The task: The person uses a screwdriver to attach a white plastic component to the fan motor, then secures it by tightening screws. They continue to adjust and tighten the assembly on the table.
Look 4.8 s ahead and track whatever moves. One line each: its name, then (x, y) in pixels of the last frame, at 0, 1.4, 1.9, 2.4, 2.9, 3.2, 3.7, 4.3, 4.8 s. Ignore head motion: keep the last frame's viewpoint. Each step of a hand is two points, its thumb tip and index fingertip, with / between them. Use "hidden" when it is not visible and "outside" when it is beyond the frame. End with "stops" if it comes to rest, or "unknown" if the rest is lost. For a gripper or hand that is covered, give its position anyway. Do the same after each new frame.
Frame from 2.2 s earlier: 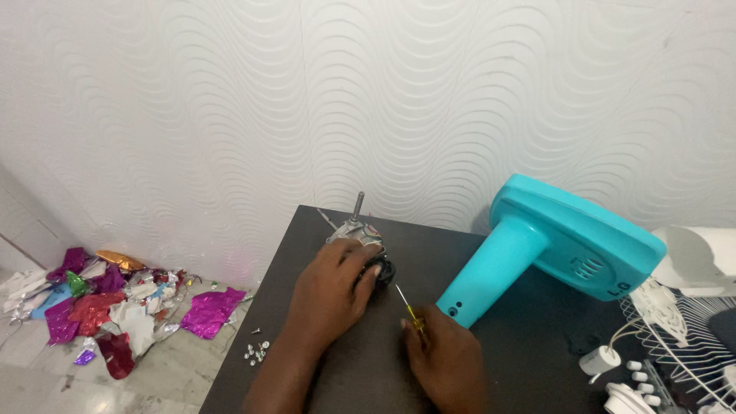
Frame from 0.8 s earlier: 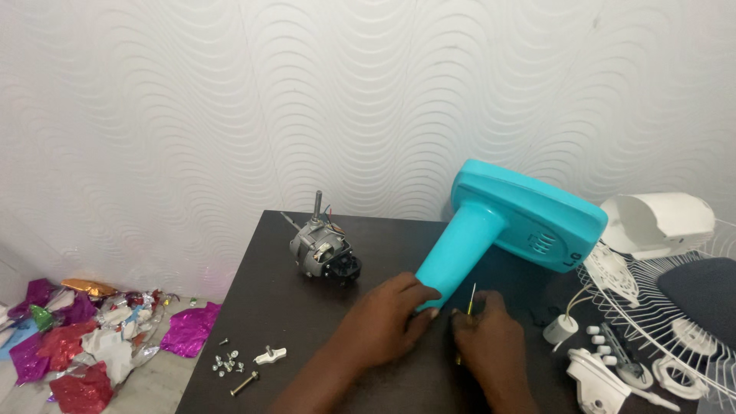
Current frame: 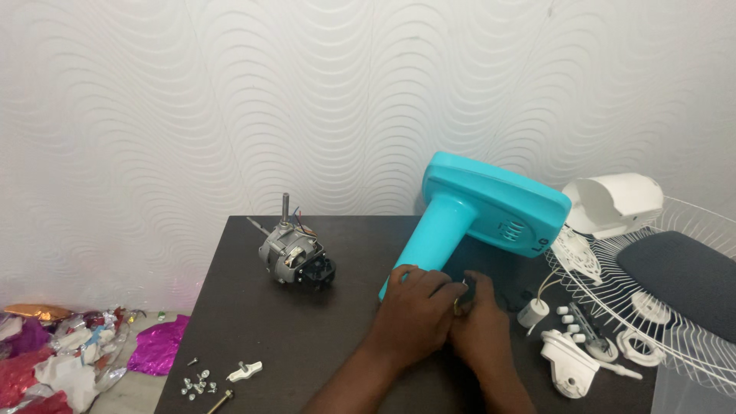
yellow-handled screwdriver: (459, 302) (463, 307) (452, 289) (440, 291) (434, 295) stops
white plastic disc: (601, 348) (601, 348) (601, 348) (601, 348) (601, 348) (601, 348) (594, 348) (583, 344) (585, 349)
white plastic neck bracket: (568, 363) (568, 363) (568, 363) (553, 358) (524, 346) stops
white plastic rod: (621, 370) (621, 370) (621, 370) (606, 365) (592, 360) (599, 363) (587, 360) (583, 357) (580, 364)
left hand: (451, 304)/(461, 288) (452, 311)/(465, 294) (454, 313)/(466, 299) (467, 334)/(478, 320) (467, 337)/(478, 323) (468, 340)/(479, 327) (471, 343)/(479, 331) (476, 356)/(478, 343) (473, 359)/(472, 353)
right hand: (448, 297)/(471, 267) (450, 315)/(462, 293) (480, 313)/(489, 302) (573, 334)/(593, 336) (565, 339)/(586, 338) (578, 352)/(608, 348) (570, 354)/(595, 336) (571, 368)/(594, 347) (567, 365)/(593, 348)

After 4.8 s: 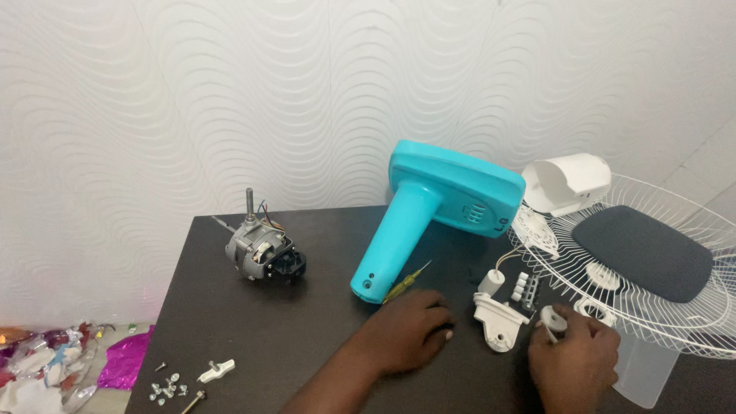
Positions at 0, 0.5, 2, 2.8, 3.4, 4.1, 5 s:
white plastic disc: (553, 319) (545, 300) (511, 282) (357, 249) (286, 257) (280, 262) (276, 265)
white plastic rod: (549, 332) (548, 325) (539, 344) stops
left hand: (449, 337)/(449, 331) (450, 333)/(450, 324) (442, 310)/(440, 308) (328, 252)/(313, 259) (233, 224)/(225, 219) (233, 228)/(235, 227) (231, 231)/(242, 227)
right hand: (538, 335)/(561, 318) (533, 328)/(552, 318) (505, 297)/(518, 293) (360, 260)/(367, 247) (293, 265)/(295, 256) (291, 266)/(283, 253) (272, 283)/(283, 249)

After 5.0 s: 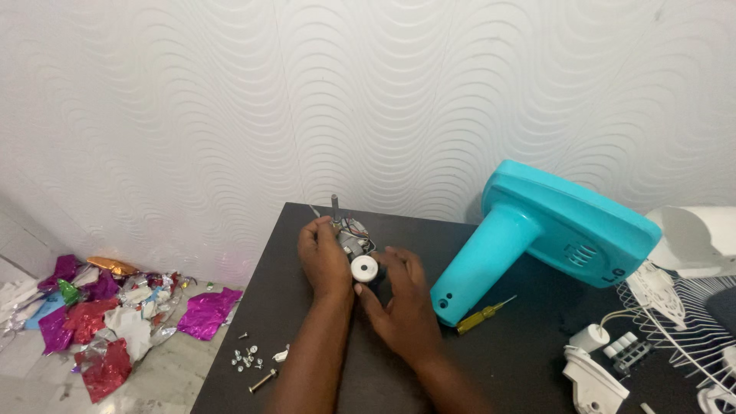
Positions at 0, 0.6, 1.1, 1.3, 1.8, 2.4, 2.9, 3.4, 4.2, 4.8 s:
small wide-headed screw: (253, 350) (253, 350) (253, 350) (253, 350) (253, 350) (253, 350) (253, 350) (253, 350) (257, 347) (322, 275)
left hand: (324, 225)/(332, 222) (337, 220)/(335, 219) (337, 232)/(333, 224) (334, 237)/(331, 224) (262, 255)/(264, 256) (274, 274)/(276, 270) (257, 326)/(262, 310) (248, 340)/(251, 335) (258, 347)/(252, 345) (321, 277)/(322, 275)

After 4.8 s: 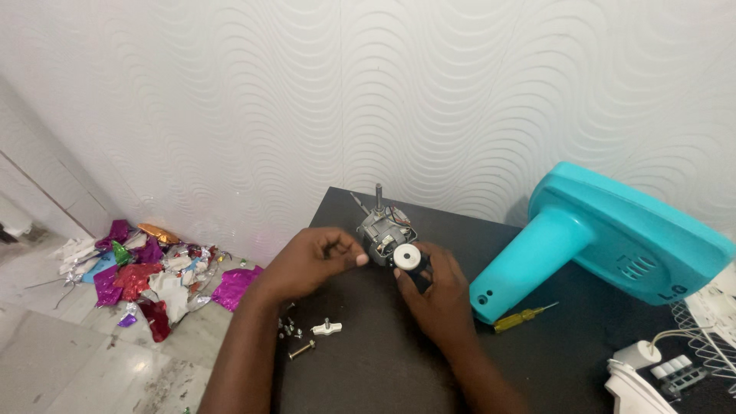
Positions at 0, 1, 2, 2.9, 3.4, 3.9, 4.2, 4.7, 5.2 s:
small wide-headed screw: (365, 258) hidden hidden hidden hidden hidden hidden hidden (407, 258)
left hand: (363, 260)/(362, 258) (407, 255)/(407, 242) (405, 256)/(409, 243) (398, 260)/(410, 249) (401, 258)/(405, 247) (401, 259)/(409, 251) (404, 261)/(413, 248) (402, 262)/(408, 251) (401, 259)/(408, 246)

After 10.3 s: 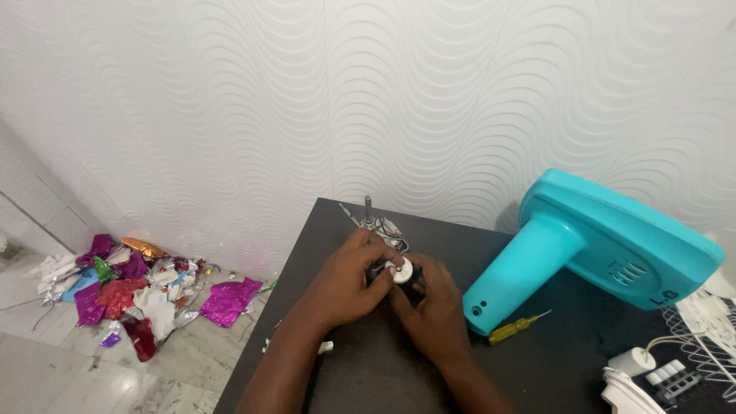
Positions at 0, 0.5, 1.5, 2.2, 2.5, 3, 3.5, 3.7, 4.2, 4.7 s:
yellow-handled screwdriver: (517, 327) (517, 327) (517, 327) (517, 327) (517, 327) (517, 327) (522, 327) (508, 336) (474, 341) (444, 293)
metal fan motor: (384, 235) (385, 235) (380, 247) stops
left hand: (392, 275)/(400, 262) (390, 275)/(402, 260) (367, 232)/(356, 209) (369, 233)/(361, 217) stops
right hand: (391, 286)/(405, 256) (391, 285)/(406, 255) (396, 283)/(410, 250) (397, 282)/(417, 248) (406, 282)/(419, 255) (509, 298)/(516, 296) (522, 334)/(519, 321) (516, 327)/(516, 333) (481, 351)/(483, 337) (444, 312)/(452, 300)

